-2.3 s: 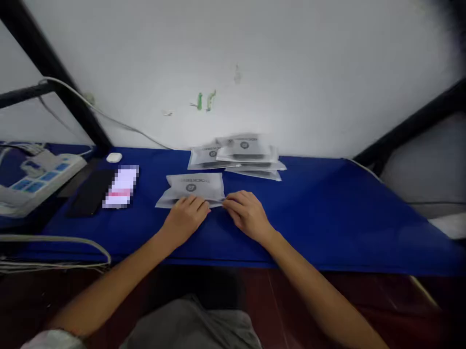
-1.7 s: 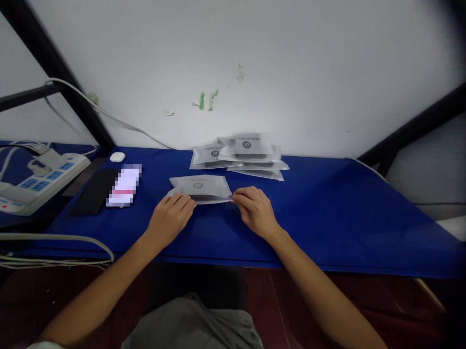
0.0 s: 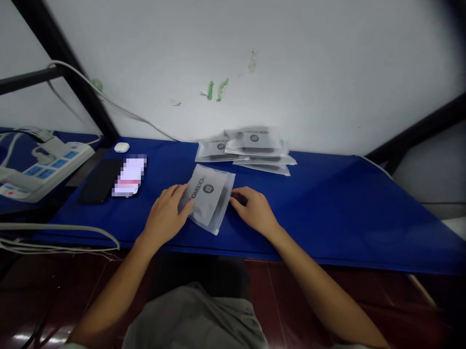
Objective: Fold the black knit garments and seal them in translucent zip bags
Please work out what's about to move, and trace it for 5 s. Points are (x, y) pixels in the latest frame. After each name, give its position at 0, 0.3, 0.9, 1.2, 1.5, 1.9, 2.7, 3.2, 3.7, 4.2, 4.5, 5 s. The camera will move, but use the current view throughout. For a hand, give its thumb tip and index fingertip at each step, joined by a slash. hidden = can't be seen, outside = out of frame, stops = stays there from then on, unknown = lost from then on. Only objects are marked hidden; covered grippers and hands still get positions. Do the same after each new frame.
translucent zip bag with logo: (208, 197) (207, 197) (200, 203) (198, 202) (199, 205) (198, 206) (157, 179) (153, 176) (150, 176) stops
black knit garment: (209, 199) (208, 199) (205, 204) (204, 203) (205, 205) (206, 206) (233, 198) (232, 199) (222, 198) (227, 197) (218, 195) (214, 193)
left hand: (191, 200)/(188, 186) (191, 201)/(186, 188) (185, 183)/(181, 178) (187, 172)/(187, 174) (185, 173)/(187, 176) (187, 171)/(187, 176) (157, 147)/(151, 140) (168, 183)/(170, 181) (170, 180)/(170, 176) (225, 201)/(224, 184) (213, 206)/(218, 191) (199, 199)/(213, 191)
right hand: (231, 198)/(228, 195) (220, 194)/(228, 201) (216, 192)/(218, 191) (214, 191)/(212, 190) (216, 194)/(210, 191) (215, 195)/(212, 195) (248, 196)/(252, 202) (247, 196)/(251, 203) (237, 191)/(238, 194) (238, 189)/(234, 190) (230, 199)/(228, 195) (229, 204)/(227, 194)

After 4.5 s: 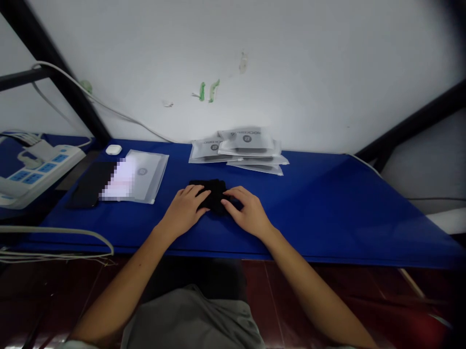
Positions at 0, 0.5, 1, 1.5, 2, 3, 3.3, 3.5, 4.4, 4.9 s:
black knit garment: (211, 196) (207, 194) (206, 195) (204, 193) (205, 196) (190, 194) (189, 194) (193, 194) (214, 198) (217, 198)
left hand: (207, 207)/(211, 192) (192, 201)/(207, 193) (213, 213)/(206, 197) (201, 212)/(207, 196) (196, 212)/(203, 198) (171, 183)/(161, 169) (157, 178)/(156, 178) (158, 176)/(159, 174) (192, 190)/(193, 185) (195, 193)/(185, 203)
right hand: (223, 200)/(221, 196) (222, 206)/(220, 195) (231, 205)/(216, 195) (226, 200)/(221, 195) (230, 197)/(224, 195) (215, 222)/(213, 211) (219, 220)/(216, 209) (232, 216)/(224, 207) (253, 194)/(248, 186) (261, 207)/(269, 214)

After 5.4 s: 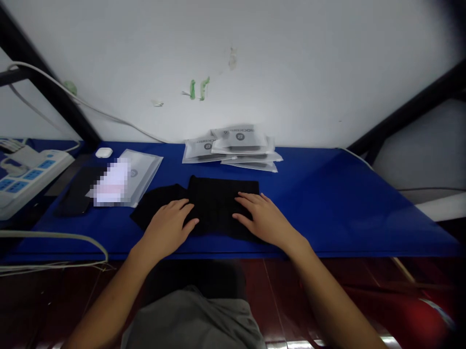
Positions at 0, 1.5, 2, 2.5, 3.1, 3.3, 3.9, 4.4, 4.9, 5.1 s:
left hand: (196, 215)/(194, 204) (202, 210)/(190, 187) (196, 210)/(189, 189) (172, 235)/(184, 223) (169, 240)/(177, 238) (167, 233)/(174, 226) (192, 218)/(193, 200) (179, 203)/(179, 199) (175, 192)/(178, 192) (178, 191)/(180, 183)
right hand: (235, 211)/(232, 199) (230, 207)/(230, 187) (233, 206)/(232, 188) (248, 239)/(234, 226) (258, 238)/(247, 237) (260, 233)/(254, 233) (235, 216)/(231, 202) (249, 201)/(242, 193) (254, 196)/(250, 196) (249, 193)/(247, 187)

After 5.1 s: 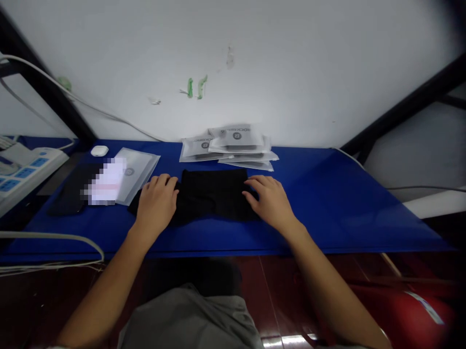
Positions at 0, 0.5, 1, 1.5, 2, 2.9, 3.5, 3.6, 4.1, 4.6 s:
black knit garment: (203, 197) (201, 195) (200, 209) (200, 211) (198, 208) (200, 199) (195, 199) stops
left hand: (175, 189)/(177, 182) (173, 218)/(184, 206) (168, 232)/(176, 226) (169, 199)/(171, 190) (202, 220)/(195, 198) (199, 206)/(194, 188) (152, 199)/(135, 201) (152, 200)/(133, 202) (145, 204)/(130, 194) (140, 201)/(139, 206)
right hand: (246, 191)/(244, 186) (246, 216)/(234, 207) (252, 225)/(240, 223) (250, 195)/(244, 186) (225, 216)/(220, 199) (228, 213)/(226, 193) stops

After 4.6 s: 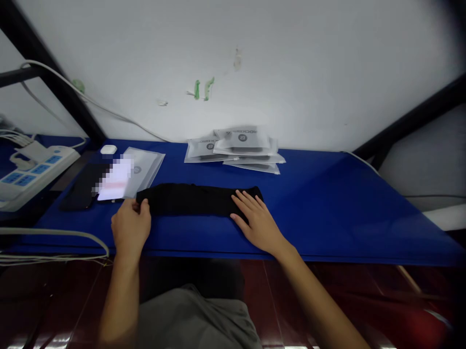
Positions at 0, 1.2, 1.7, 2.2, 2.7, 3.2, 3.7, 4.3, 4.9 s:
black knit garment: (199, 200) (218, 203) (218, 204) (217, 203) (214, 203) (209, 202) (224, 200) (223, 204) (221, 205)
left hand: (145, 200)/(144, 205) (198, 191)/(209, 188) (208, 202)/(206, 188) (205, 204)/(204, 194) (189, 198)/(179, 199) (181, 192)/(177, 184) (223, 204)/(229, 193) (232, 203)/(223, 186) (208, 195)/(205, 179)
right hand: (232, 214)/(229, 196) (238, 210)/(234, 195) (238, 211)/(235, 195) (238, 210)/(235, 196) (238, 210)/(236, 196) (244, 207)/(240, 193) (248, 207)/(243, 193) (251, 204)/(246, 191) (238, 212)/(232, 194)

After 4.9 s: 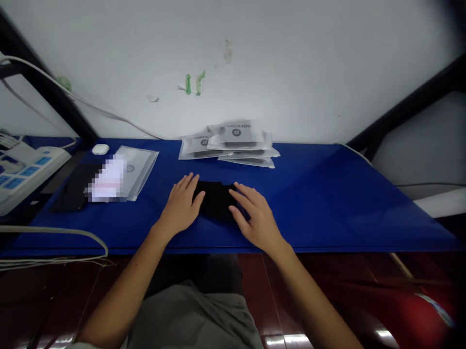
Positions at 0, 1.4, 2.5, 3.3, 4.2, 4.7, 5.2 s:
translucent zip bag with logo: (127, 174) (127, 174) (130, 170) (159, 186) (169, 181) stops
black knit garment: (216, 201) (218, 198) (220, 198) (221, 201) (222, 207) (221, 208) (218, 210)
left hand: (203, 192)/(200, 176) (186, 199)/(187, 188) (149, 183)/(145, 172) (154, 205)/(157, 207) (163, 193)/(169, 191) (180, 194)/(179, 196) (177, 194)/(182, 193)
right hand: (232, 207)/(226, 190) (212, 214)/(211, 195) (209, 219)/(211, 191) (208, 220)/(215, 193) (213, 236)/(215, 200) stops

